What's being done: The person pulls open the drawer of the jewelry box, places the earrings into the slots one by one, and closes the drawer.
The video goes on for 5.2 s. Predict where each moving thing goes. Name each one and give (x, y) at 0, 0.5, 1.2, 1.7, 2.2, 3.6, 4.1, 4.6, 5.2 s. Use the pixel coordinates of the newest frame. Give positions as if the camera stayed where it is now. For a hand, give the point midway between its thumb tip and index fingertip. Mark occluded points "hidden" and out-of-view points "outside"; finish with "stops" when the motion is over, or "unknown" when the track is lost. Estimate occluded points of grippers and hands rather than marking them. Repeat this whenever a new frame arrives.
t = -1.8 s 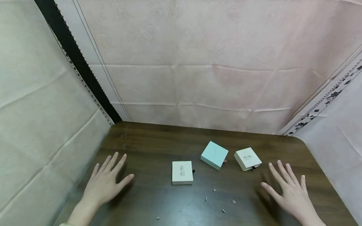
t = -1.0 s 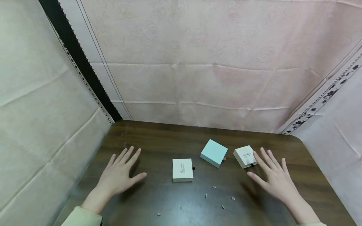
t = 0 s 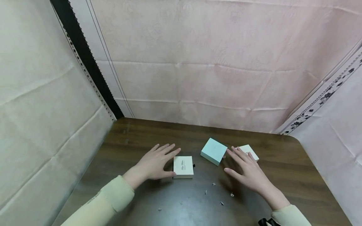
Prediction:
white jewelry box: (183, 167) (183, 167) (183, 167) (184, 166) (183, 166) (162, 161) stops
left hand: (177, 162) (184, 164) (186, 169) (186, 172) (186, 172) (163, 167) stops
right hand: (224, 160) (213, 160) (207, 163) (203, 165) (199, 165) (174, 161) (170, 162) (172, 162) (178, 163)

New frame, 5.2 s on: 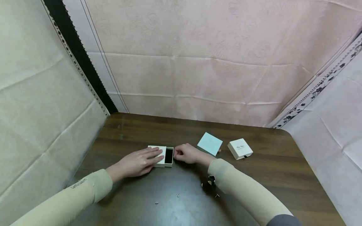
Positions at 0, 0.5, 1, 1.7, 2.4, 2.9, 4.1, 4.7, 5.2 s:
black-lined jewelry box drawer: (169, 156) (171, 156) (172, 156) (174, 157) (174, 157) (174, 157) (174, 156) (174, 156) (177, 153)
right hand: (174, 158) (180, 158) (182, 157) (185, 157) (184, 158) (184, 159) (182, 163) stops

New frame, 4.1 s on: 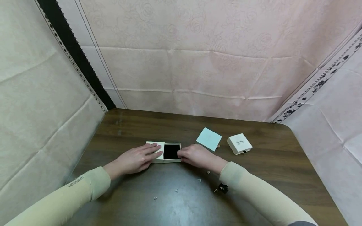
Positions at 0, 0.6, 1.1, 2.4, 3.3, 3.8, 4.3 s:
right hand: (180, 159) (180, 160) (179, 159) (178, 159) (167, 174) (157, 190) (153, 194)

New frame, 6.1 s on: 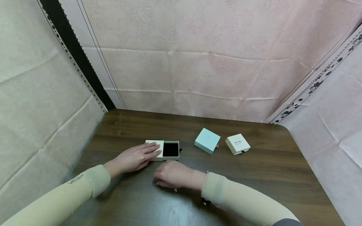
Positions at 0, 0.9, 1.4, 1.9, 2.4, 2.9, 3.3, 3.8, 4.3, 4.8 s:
small stud earring: (157, 185) (164, 177) (169, 174) (169, 174) (170, 176) (170, 176) (170, 165) (170, 146) (167, 148) (167, 148)
right hand: (157, 181) (164, 173) (170, 169) (166, 174) (169, 175) (168, 175) (170, 164) (170, 146) (167, 148) (167, 147)

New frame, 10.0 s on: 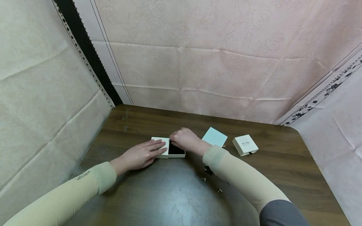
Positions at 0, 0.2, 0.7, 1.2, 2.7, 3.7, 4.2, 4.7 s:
right hand: (171, 142) (171, 142) (175, 145) (175, 146) (178, 189) (181, 190) (180, 190) (180, 187)

